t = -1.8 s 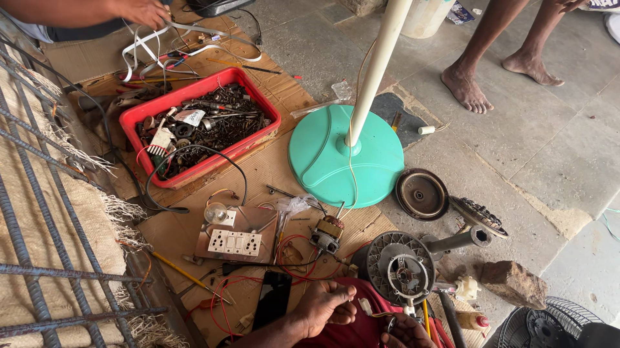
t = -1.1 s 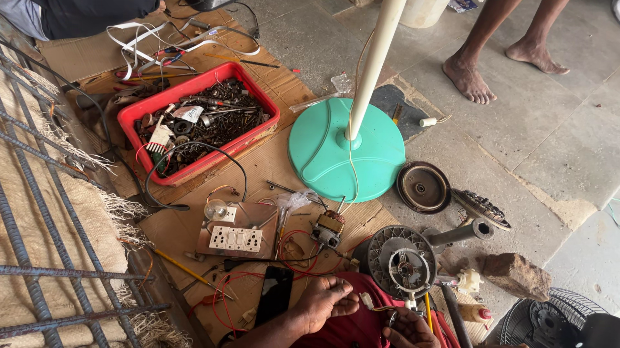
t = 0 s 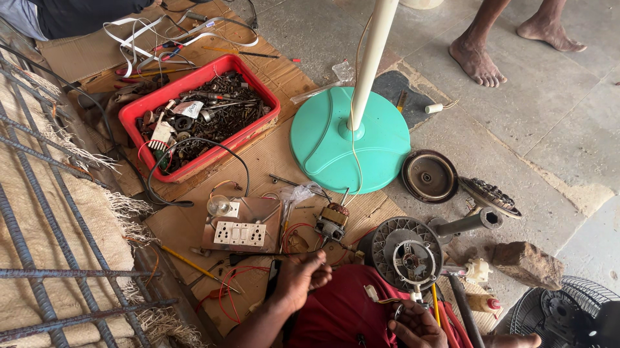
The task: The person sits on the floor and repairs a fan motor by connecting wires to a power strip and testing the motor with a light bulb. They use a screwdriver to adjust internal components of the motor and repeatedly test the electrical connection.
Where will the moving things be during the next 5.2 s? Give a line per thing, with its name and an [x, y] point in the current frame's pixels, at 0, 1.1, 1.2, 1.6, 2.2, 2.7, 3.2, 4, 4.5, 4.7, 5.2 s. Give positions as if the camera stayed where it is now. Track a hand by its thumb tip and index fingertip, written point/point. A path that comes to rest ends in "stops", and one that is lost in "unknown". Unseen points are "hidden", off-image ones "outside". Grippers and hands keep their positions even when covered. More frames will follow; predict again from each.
small round metal retainer ring: [398, 311] [395, 319] [395, 316] [415, 321] [469, 337] hidden hidden hidden hidden hidden hidden
left hand: [319, 255]/[323, 261] [302, 213]/[302, 214] [300, 211]/[299, 211] [302, 208]/[299, 212] [282, 212]/[281, 214] [405, 327]/[429, 320] outside [361, 271]/[370, 288] [328, 263]/[337, 277] stops
right hand: [396, 324]/[404, 304] [394, 335]/[401, 308] [394, 332]/[400, 306] [411, 337]/[419, 311] [465, 346]/[472, 328] outside/[471, 342] outside/[460, 330] [485, 324]/[488, 317] [463, 347]/outside outside [462, 328]/[460, 338]

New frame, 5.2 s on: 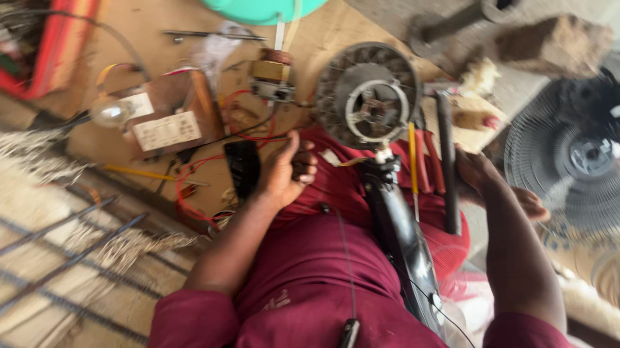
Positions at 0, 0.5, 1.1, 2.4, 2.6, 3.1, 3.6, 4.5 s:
small round metal retainer ring: hidden hidden hidden [274, 158] [271, 157] [268, 155] [270, 147] [243, 146]
left hand: [289, 134]/[308, 148] [303, 141]/[318, 155] [302, 141]/[316, 154] [262, 130]/[272, 133] [259, 130]/[270, 133] [256, 129]/[267, 132] [253, 121]/[265, 122] [210, 123]/[235, 123]
right hand: [457, 149]/[455, 156] [436, 120]/[430, 128] [419, 142]/[411, 150] [445, 136]/[439, 139] [443, 140]/[445, 134] [443, 142]/[443, 128] [442, 131]/[424, 152] [453, 131]/[457, 148]

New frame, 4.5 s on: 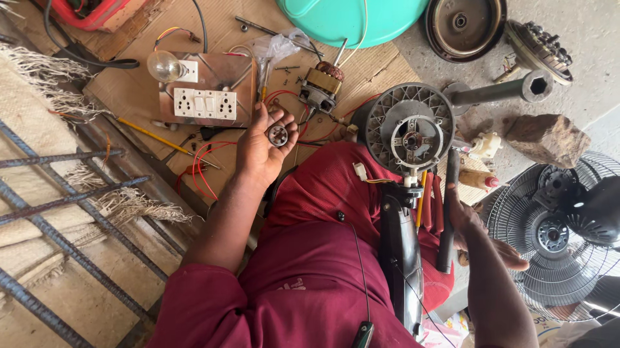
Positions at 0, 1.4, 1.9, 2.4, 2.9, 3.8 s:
black power plug with cord: hidden [340, 183] [347, 210] [350, 226] [342, 183] [218, 104]
small round metal retainer ring: [278, 135] [335, 161] hidden hidden hidden hidden
left hand: [258, 105]/[278, 114] [331, 128]/[347, 140] [351, 135]/[371, 149] [324, 117]/[359, 137] [347, 167]/[347, 172] [230, 105]/[223, 103]
right hand: [452, 185]/[449, 204] [433, 194]/[424, 181] [383, 140]/[345, 141] [358, 222]/[345, 216] [352, 197]/[353, 179] [368, 181]/[363, 175]

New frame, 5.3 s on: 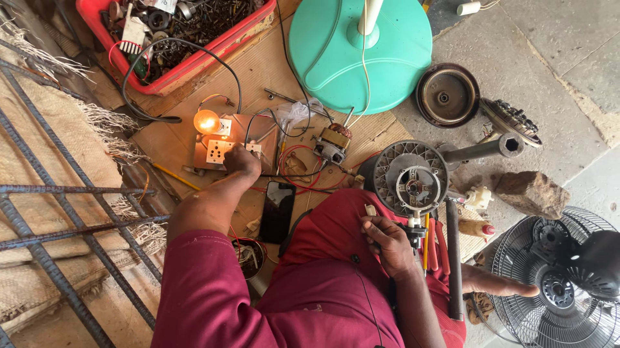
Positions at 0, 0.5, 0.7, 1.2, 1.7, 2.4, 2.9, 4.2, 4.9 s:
black power plug with cord: [244, 151] [242, 143] [245, 126] [184, 150] [198, 148] [208, 151] stops
left hand: [257, 154]/[243, 153] [258, 144]/[241, 140] [252, 121]/[245, 126] [193, 146]/[187, 151] [209, 147]/[203, 150] [220, 160]/[209, 158] [279, 184]/[275, 186] outside outside

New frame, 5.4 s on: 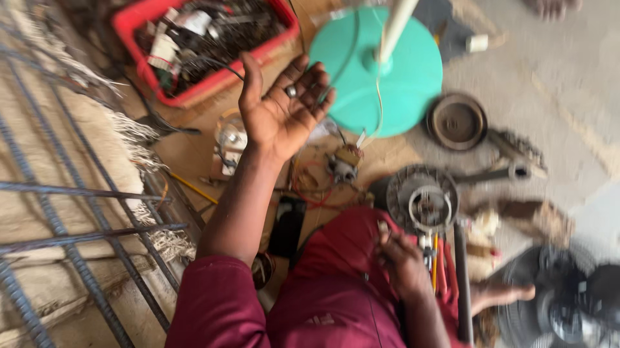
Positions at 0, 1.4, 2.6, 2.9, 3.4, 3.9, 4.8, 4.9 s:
fan motor with copper windings: [344, 163] [342, 172] [382, 219] [381, 222] [378, 222] [378, 223] stops
small metal bushing: [291, 92] [454, 265] [428, 220] [418, 225] [421, 222] [407, 227] stops
left hand: [244, 66]/[300, 68] [353, 151]/[343, 161] [381, 230]/[383, 204] [379, 232]/[383, 208] [378, 232]/[380, 210] [378, 235]/[379, 211] [378, 219]/[379, 213] [377, 213]/[381, 213]
right hand: [386, 238]/[380, 238] [460, 278]/[466, 266] [421, 230]/[430, 210] [414, 236]/[418, 218] [416, 223]/[420, 212] [408, 234]/[414, 220] [398, 235]/[401, 223] [398, 232]/[403, 221]

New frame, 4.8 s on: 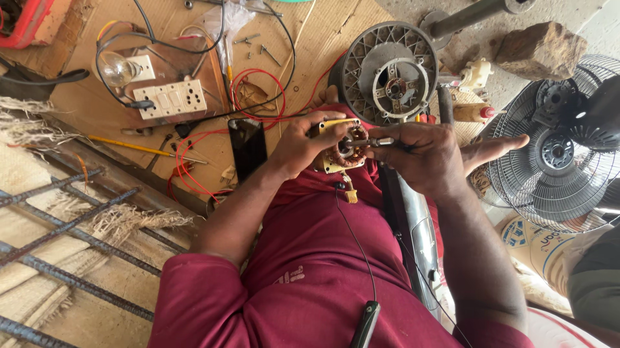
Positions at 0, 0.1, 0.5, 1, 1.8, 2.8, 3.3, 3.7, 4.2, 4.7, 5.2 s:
fan motor with copper windings: [341, 146] [340, 144] [340, 144] [339, 139] [335, 139] [325, 135] [328, 135] [324, 129] [333, 137] [338, 157] [331, 158]
left hand: [344, 133]/[346, 120] [342, 125]/[349, 119] [338, 122]/[346, 122] [335, 115]/[343, 113] [323, 109]/[335, 111] [323, 102]/[332, 110] [323, 100]/[329, 110] [320, 96]/[329, 104] [343, 113]/[342, 113] [362, 157]/[335, 122] [348, 157]/[330, 129]
right hand: [370, 152]/[372, 135] [371, 147]/[375, 130] [368, 144]/[372, 130] [371, 148]/[378, 119] [481, 93]/[486, 81] [345, 110]/[345, 95] [348, 105]/[336, 98] [341, 104]/[339, 96] [367, 146]/[364, 119] [370, 181]/[375, 171] [361, 189]/[367, 186]

